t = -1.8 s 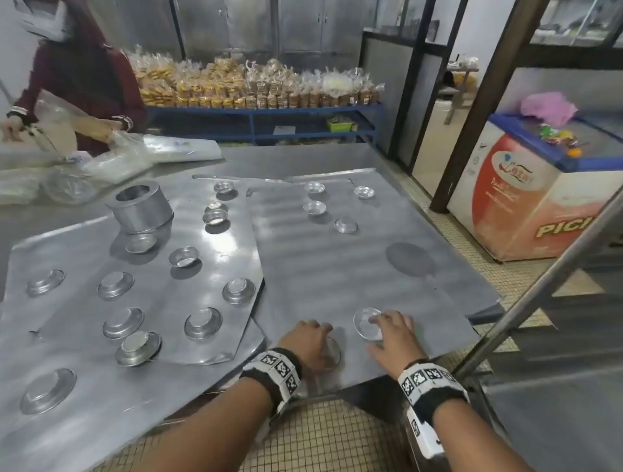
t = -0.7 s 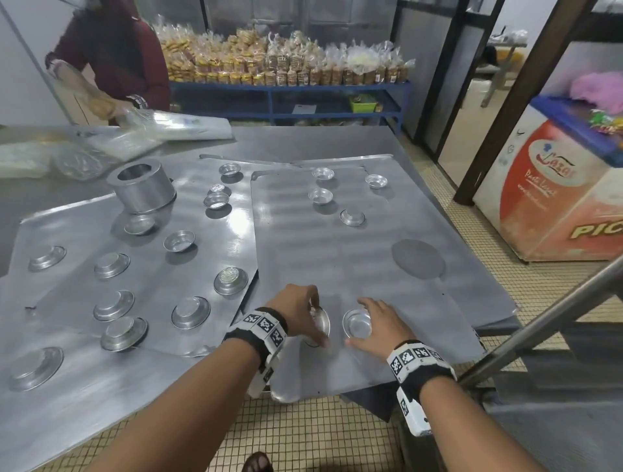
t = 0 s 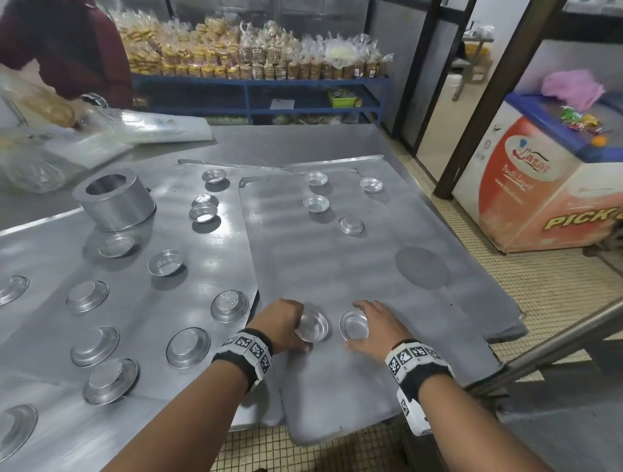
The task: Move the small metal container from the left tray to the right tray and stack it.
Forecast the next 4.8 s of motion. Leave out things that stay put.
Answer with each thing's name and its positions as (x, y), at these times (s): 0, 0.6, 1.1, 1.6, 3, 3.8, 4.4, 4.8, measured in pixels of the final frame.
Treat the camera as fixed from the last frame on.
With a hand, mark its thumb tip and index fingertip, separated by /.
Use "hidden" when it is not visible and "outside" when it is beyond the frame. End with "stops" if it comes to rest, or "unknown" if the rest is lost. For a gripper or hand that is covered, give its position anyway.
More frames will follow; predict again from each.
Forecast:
small round metal tin: (311, 326) (311, 328) (294, 288) (289, 277) (285, 279) (285, 279) (285, 279) hidden
small round metal tin: (354, 326) (354, 325) (339, 292) (331, 274) (335, 277) (335, 277) (335, 277) hidden
small round metal tin: (316, 203) (316, 203) (316, 203) (316, 203) (321, 202) (316, 211) (293, 245) (288, 273)
small round metal tin: (351, 225) (351, 225) (351, 225) (351, 225) (350, 208) (352, 217) (333, 248) (328, 270)
left hand: (311, 350)/(297, 327) (314, 354)/(308, 315) (306, 307)/(293, 270) (291, 280)/(283, 261) (329, 209)/(314, 197) (323, 217)/(310, 207) (299, 262)/(288, 238) (289, 284)/(284, 262)
right hand: (345, 343)/(353, 301) (344, 343)/(353, 302) (330, 307)/(340, 273) (325, 287)/(329, 256) (344, 220)/(352, 204) (348, 235)/(356, 218) (327, 273)/(330, 238) (327, 295)/(327, 255)

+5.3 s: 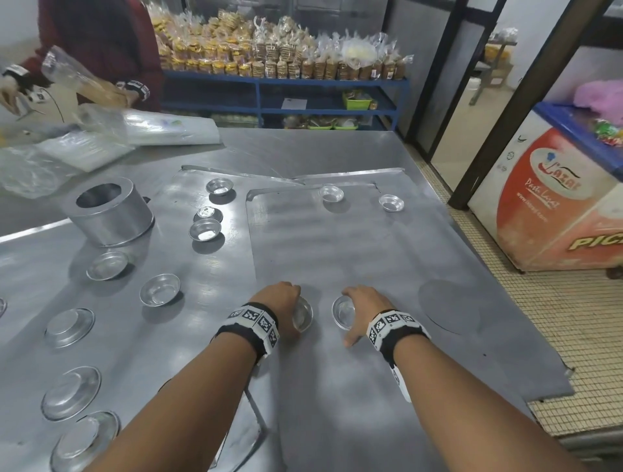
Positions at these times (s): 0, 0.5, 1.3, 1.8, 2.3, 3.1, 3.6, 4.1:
small round metal tin: (332, 194) (332, 194) (335, 195) (337, 200) (318, 236) (299, 312) (297, 315) hidden
small round metal tin: (391, 202) (391, 202) (389, 199) (388, 200) (377, 228) (351, 316) (346, 317) (358, 322)
left hand: (296, 325)/(294, 301) (330, 247)/(321, 233) (349, 202)/(333, 187) (346, 208)/(339, 209) (334, 253)/(322, 247) (305, 327)/(301, 295) (308, 325)/(295, 289) (199, 345)/(180, 326)
right hand: (345, 345)/(343, 292) (372, 285)/(369, 259) (381, 211)/(390, 192) (377, 216)/(388, 196) (360, 250)/(375, 221) (338, 332)/(350, 293) (326, 333)/(337, 283) (243, 336)/(233, 304)

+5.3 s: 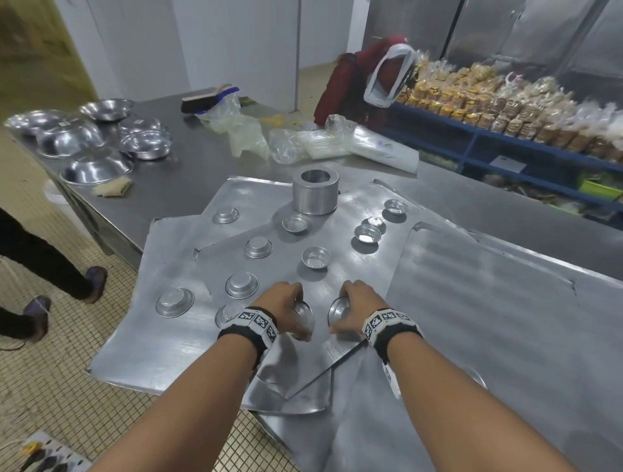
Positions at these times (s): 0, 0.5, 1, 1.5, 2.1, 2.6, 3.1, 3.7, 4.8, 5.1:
small round metal tin: (303, 316) (356, 315) (417, 342) (409, 347) (402, 344) stops
small round metal tin: (339, 311) (394, 317) (474, 367) (463, 381) (463, 383) (463, 383) (463, 383) (463, 383) (463, 383) hidden
small round metal tin: (174, 302) (174, 302) (174, 302) (174, 302) (174, 302) (174, 302) (182, 297) (180, 304) (333, 297) (382, 318)
small round metal tin: (230, 314) (230, 314) (230, 314) (230, 314) (230, 314) (233, 316) (237, 318) (234, 316) (370, 322) (424, 349)
left hand: (309, 340)/(299, 305) (360, 331)/(338, 316) (411, 371)/(420, 329) (397, 363)/(409, 330) (396, 352)/(394, 313) (276, 289)/(275, 277) (184, 297)/(181, 283) (185, 298)/(183, 287) (332, 318)/(313, 302) (373, 350)/(368, 323)
right hand: (329, 331)/(342, 299) (386, 331)/(408, 328) (453, 391)/(475, 350) (443, 404)/(465, 356) (422, 368)/(444, 337) (333, 314)/(341, 298) (231, 322)/(243, 302) (215, 333)/(232, 295) (355, 332)/(383, 330) (398, 357)/(434, 341)

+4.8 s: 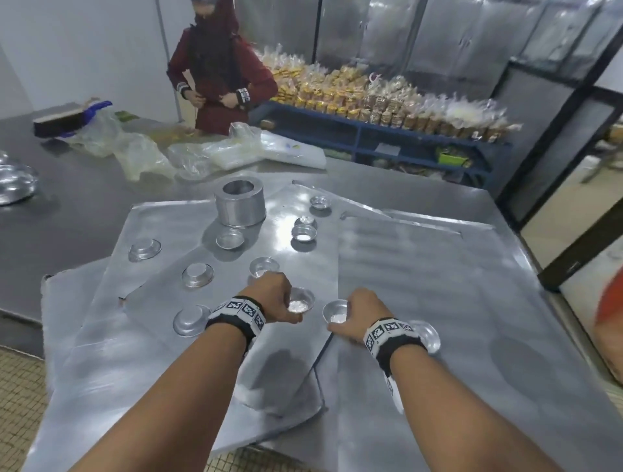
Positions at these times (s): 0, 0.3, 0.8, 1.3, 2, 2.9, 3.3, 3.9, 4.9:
small round metal tin: (299, 301) (347, 306) (372, 318) stops
small round metal tin: (337, 312) (386, 320) (419, 330) (415, 333) (412, 341) stops
small round metal tin: (192, 320) (192, 320) (192, 320) (192, 320) (192, 320) (200, 319) (197, 317) (210, 288) (351, 285)
small round metal tin: (264, 268) (264, 268) (264, 268) (264, 268) (264, 268) (262, 269) (259, 269) (259, 269) (383, 288)
left hand: (304, 320)/(282, 311) (349, 336)/(335, 314) (373, 333)/(369, 302) (369, 332)/(369, 312) (349, 322)/(341, 301) (208, 336)/(199, 314) (199, 332)/(197, 307) (219, 297)/(202, 282) (350, 311)/(353, 277)
right hand: (328, 326)/(350, 315) (371, 334)/(391, 310) (410, 342)/(427, 315) (411, 344)/(420, 315) (380, 316)/(377, 301) (266, 284)/(264, 263) (256, 278)/(254, 253) (251, 283)/(258, 261) (376, 300)/(383, 271)

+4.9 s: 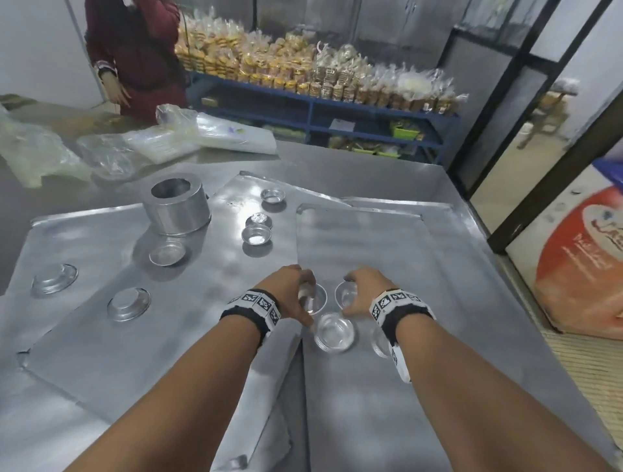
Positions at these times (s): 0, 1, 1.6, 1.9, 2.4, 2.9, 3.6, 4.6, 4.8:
small round metal tin: (311, 297) (337, 331) stops
small round metal tin: (348, 294) (389, 335) (388, 349) stops
small round metal tin: (55, 279) (55, 279) (55, 279) (55, 279) (55, 279) (59, 275) (61, 280) (214, 284) (260, 292)
small round metal tin: (128, 304) (128, 304) (128, 304) (128, 304) (128, 304) (124, 304) (124, 299) (256, 287) (298, 295)
left hand: (313, 329)/(313, 286) (336, 360)/(340, 317) (310, 339)/(310, 303) (232, 318)/(228, 302) (87, 302)/(89, 292) (62, 276)/(55, 266) (73, 290)/(61, 267) (224, 309)/(196, 294) (270, 327)/(242, 304)
right hand: (341, 310)/(346, 274) (384, 356)/(380, 315) (358, 341)/(358, 304) (294, 319)/(296, 293) (174, 303)/(179, 282) (118, 324)/(120, 285) (121, 319)/(120, 287) (256, 306)/(273, 292) (294, 320)/(300, 290)

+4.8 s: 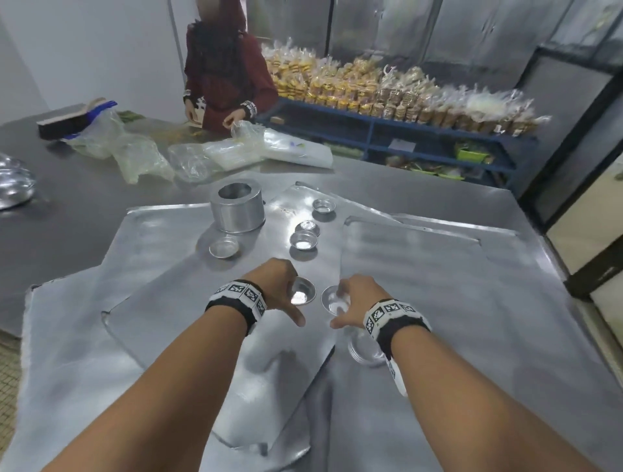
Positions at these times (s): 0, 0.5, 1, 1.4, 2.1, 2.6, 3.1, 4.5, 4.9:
small round metal tin: (301, 291) (364, 329) (373, 342) stops
small round metal tin: (337, 300) (407, 334) (430, 356) (428, 361) (428, 363) (426, 369) stops
small round metal tin: (224, 248) (224, 248) (224, 248) (224, 248) (224, 248) (224, 248) (228, 245) (278, 259) (345, 291)
small round metal tin: (304, 240) (304, 240) (304, 240) (304, 240) (304, 240) (304, 240) (303, 240) (342, 265) (391, 300)
left hand: (307, 325)/(283, 300) (367, 365)/(365, 326) (373, 375)/(372, 340) (371, 378)/(378, 343) (375, 370)/(384, 342) (300, 299)/(295, 285) (230, 251)/(226, 237) (285, 271)/(279, 243) (355, 312)/(349, 275)
right hand: (330, 324)/(340, 296) (399, 365)/(409, 309) (424, 385)/(431, 334) (427, 397)/(427, 346) (435, 398)/(426, 345) (362, 316)/(372, 291) (295, 253)/(305, 241) (329, 275)/(341, 250) (383, 318)/(396, 286)

